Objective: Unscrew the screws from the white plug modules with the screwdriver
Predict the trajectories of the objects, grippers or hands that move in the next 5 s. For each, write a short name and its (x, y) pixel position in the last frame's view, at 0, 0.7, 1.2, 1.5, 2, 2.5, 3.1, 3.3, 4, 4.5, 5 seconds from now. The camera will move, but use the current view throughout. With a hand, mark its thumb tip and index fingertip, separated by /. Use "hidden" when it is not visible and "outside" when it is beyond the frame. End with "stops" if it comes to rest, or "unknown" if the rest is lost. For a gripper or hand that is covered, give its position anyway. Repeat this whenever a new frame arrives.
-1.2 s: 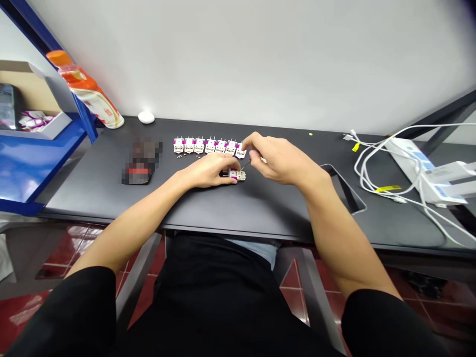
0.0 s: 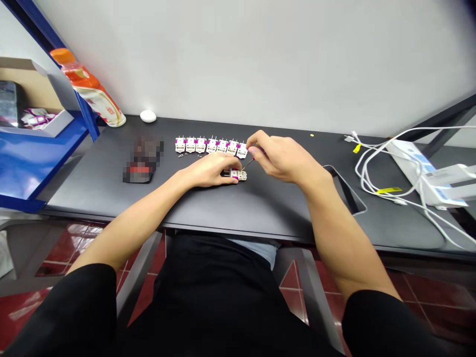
small screwdriver with purple handle: (254, 157) (254, 157) (257, 151) (258, 152) (259, 151) (258, 152) (258, 150) (262, 147) (254, 161) (253, 160) (248, 162)
left hand: (237, 181)/(238, 174) (237, 181)/(238, 173) (237, 181)/(238, 174) (237, 181)/(239, 173) (239, 185)/(247, 172) (243, 188)/(248, 172) (245, 189)/(254, 168) (245, 188)/(253, 169) (240, 182)/(240, 174) stops
right hand: (252, 153)/(245, 150) (254, 152)/(245, 149) (259, 145)/(250, 140) (260, 142)/(252, 136) (262, 141)/(254, 135) (260, 142)/(252, 137) (260, 142)/(253, 137) (265, 139)/(257, 133) (256, 152)/(246, 153) (248, 152)/(243, 149) (247, 157)/(239, 157)

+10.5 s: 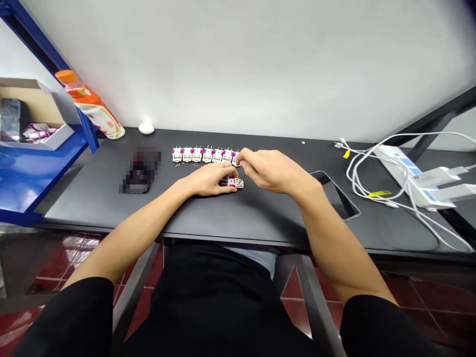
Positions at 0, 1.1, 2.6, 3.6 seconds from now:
left hand: (236, 190)/(235, 182) (235, 190)/(234, 182) (154, 146)/(135, 144) (165, 171)/(145, 146)

